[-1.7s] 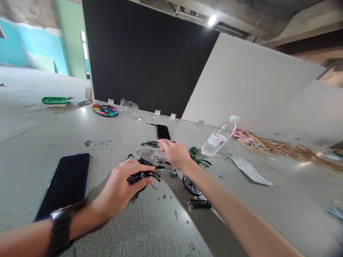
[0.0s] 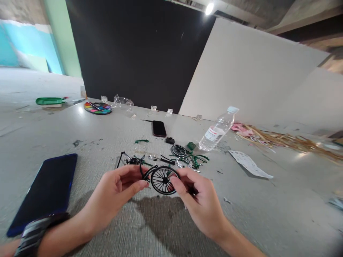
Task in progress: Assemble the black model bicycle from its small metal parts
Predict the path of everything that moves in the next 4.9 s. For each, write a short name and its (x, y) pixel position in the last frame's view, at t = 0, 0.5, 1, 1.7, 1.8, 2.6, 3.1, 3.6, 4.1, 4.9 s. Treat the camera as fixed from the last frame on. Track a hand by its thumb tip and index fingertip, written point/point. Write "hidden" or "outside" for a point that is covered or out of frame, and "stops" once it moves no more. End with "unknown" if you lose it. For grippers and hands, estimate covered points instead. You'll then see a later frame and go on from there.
black spoked model wheel: (165, 181) (163, 193) (159, 189) (151, 175) (147, 169) (144, 166) (145, 167) (139, 158) (152, 179) (166, 236)
black model front fork with fender: (146, 173) (144, 192) (141, 189) (135, 174) (133, 170) (131, 166) (132, 167) (125, 161) (136, 179) (145, 220)
small black screwdriver: (191, 190) (189, 198) (186, 200) (179, 187) (178, 185) (158, 211) stops
black model bicycle frame with rear wheel: (129, 164) (129, 164) (129, 164) (129, 164) (129, 164) (129, 164) (129, 164) (116, 156) (114, 162) (114, 162)
left hand: (148, 182)/(151, 172) (146, 193)/(151, 188) (149, 194)/(153, 191) (145, 178)/(145, 179) (142, 173)/(141, 174) (139, 169)/(138, 171) (140, 170)/(139, 171) (134, 164)/(132, 162) (144, 182)/(142, 182) (149, 233)/(156, 229)
right hand: (172, 181)/(173, 187) (175, 191)/(168, 193) (164, 196)/(165, 194) (169, 185)/(171, 173) (167, 191)/(166, 180) (182, 172)/(177, 164) (181, 177)/(179, 178) (166, 188)/(160, 182) (170, 176)/(169, 163) (170, 179)/(167, 167)

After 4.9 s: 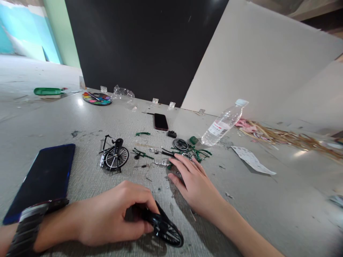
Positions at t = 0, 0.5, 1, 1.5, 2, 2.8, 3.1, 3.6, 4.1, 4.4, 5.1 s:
black spoked model wheel: (167, 230) (165, 231) (165, 233) (159, 250) (154, 255) outside outside outside (176, 232) stops
black model front fork with fender: (146, 213) (142, 214) (139, 215) (136, 223) (134, 231) (137, 230) (138, 229) (139, 227) (146, 231) (146, 231) (146, 220)
small black screwdriver: (160, 207) (160, 207) (160, 207) (160, 207) (160, 207) (160, 207) (160, 207) (160, 207) (160, 207) (161, 190) (160, 189)
left hand: (149, 226)/(157, 223) (148, 225)/(155, 221) (148, 234)/(157, 226) (142, 240)/(162, 242) (137, 244)/(161, 254) (140, 240)/(161, 251) (141, 241)/(161, 250) (148, 246)/(161, 249) (149, 242)/(161, 242) (149, 246)/(160, 241) (149, 230)/(158, 225)
right hand: (171, 173)/(169, 161) (158, 150)/(159, 152) (167, 149)/(167, 153) (147, 192)/(147, 164) (152, 180)/(147, 165) (172, 160)/(169, 149) (171, 160)/(169, 150) (173, 171)/(173, 166) (171, 180)/(174, 185) (170, 179)/(165, 180) (171, 179)/(163, 179)

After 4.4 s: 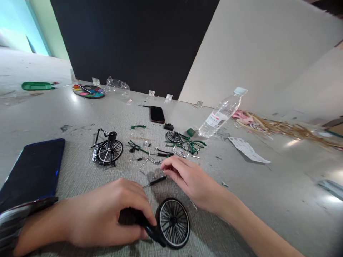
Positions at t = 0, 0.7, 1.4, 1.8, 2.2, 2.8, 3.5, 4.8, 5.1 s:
black spoked model wheel: (174, 223) (174, 223) (174, 223) (174, 223) (174, 223) (174, 223) (174, 223) (163, 196) (164, 200)
black model front fork with fender: (143, 223) (142, 212) (141, 212) (142, 189) (142, 206) (141, 205) (141, 203) (146, 188) (148, 199)
small black screwdriver: (156, 181) (156, 181) (160, 194) stops
tiny silver screw: hidden hidden hidden (160, 167) (152, 171) hidden hidden hidden hidden
left hand: (146, 238)/(156, 232) (145, 222)/(154, 217) (147, 222)/(153, 216) (148, 197)/(155, 188) (147, 213)/(157, 207) (148, 211)/(154, 211) (146, 212)/(157, 210) (154, 193)/(159, 192) (163, 210)/(164, 207)
right hand: (167, 171)/(162, 172) (168, 170)/(160, 171) (167, 174)/(158, 175) (171, 169)/(161, 167) (163, 172)/(152, 172) (156, 189)/(144, 180) (162, 197)/(143, 182) (170, 167)/(166, 155) (176, 167)/(172, 156)

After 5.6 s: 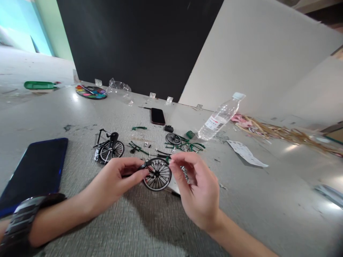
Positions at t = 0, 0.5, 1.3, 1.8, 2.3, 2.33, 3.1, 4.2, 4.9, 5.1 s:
black spoked model wheel: (157, 174) (155, 173) (168, 166) (169, 166) (153, 176) (153, 176) (152, 171) (152, 173) (152, 178) (152, 180)
black model front fork with fender: (140, 169) (139, 172) (141, 164) (142, 163) (140, 167) (140, 167) (138, 166) (139, 170) (137, 175) (138, 177)
tiny silver screw: (169, 160) (158, 170) (171, 163) (172, 163) (156, 172) (156, 171) hidden hidden hidden hidden
left hand: (151, 172)/(150, 180) (153, 177)/(152, 174) (150, 167)/(154, 163) (149, 166)/(153, 163) (152, 172)/(153, 174) (151, 171)/(152, 174) (150, 171)/(150, 169) (150, 175)/(147, 172) (151, 177)/(150, 178) (152, 179)/(151, 179)
right hand: (174, 165)/(173, 158) (164, 172)/(160, 171) (179, 163)/(173, 165) (180, 166)/(175, 168) (165, 173)/(159, 172) (164, 173)/(159, 171) (160, 177)/(157, 178) (153, 181)/(156, 181) (156, 179)/(157, 180) (157, 179)/(158, 180)

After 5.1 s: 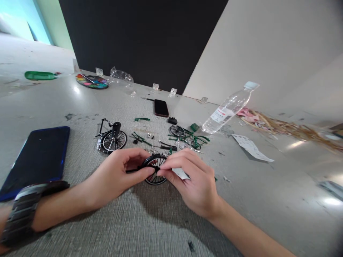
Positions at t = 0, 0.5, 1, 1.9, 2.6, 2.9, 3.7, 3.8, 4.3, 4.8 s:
black spoked model wheel: (156, 170) (156, 172) (156, 174) (155, 178) (154, 181) (154, 181) (156, 176) (157, 175) (156, 172) (154, 163)
black model front fork with fender: (141, 166) (141, 169) (142, 169) (144, 168) (143, 170) (143, 170) (141, 171) (140, 170) (141, 166) (140, 154)
tiny silver screw: hidden hidden hidden (154, 173) (151, 175) (152, 175) (164, 230) (164, 230) hidden hidden
left hand: (156, 169)/(155, 169) (155, 171)/(155, 170) (155, 172)/(154, 170) (155, 172)/(156, 173) (152, 174)/(153, 178) (153, 173)/(154, 177) (155, 171)/(153, 175) (155, 172)/(153, 175) (154, 167)/(151, 169) (151, 156)/(148, 159)
right hand: (161, 169)/(162, 170) (160, 170)/(161, 171) (159, 171)/(160, 172) (158, 173)/(160, 173) (156, 176)/(157, 174) (157, 176)/(158, 173) (157, 174)/(155, 157) (158, 173)/(156, 155) unknown

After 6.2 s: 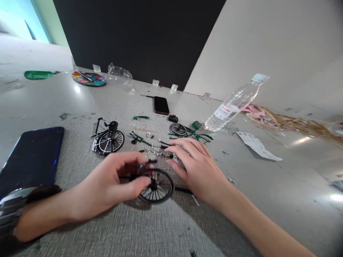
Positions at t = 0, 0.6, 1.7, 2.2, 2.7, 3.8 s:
black spoked model wheel: (155, 186) (161, 180) (150, 157) (150, 158) (149, 157) (148, 153)
black model front fork with fender: (138, 173) (140, 172) (133, 151) stops
left hand: (152, 180)/(148, 182) (153, 176)/(151, 177) (146, 150)/(144, 157) stops
right hand: (170, 159)/(167, 153) (171, 154)/(166, 150) (178, 155)/(169, 150) (173, 156)/(166, 148) (172, 157)/(166, 153) (180, 154)/(180, 154)

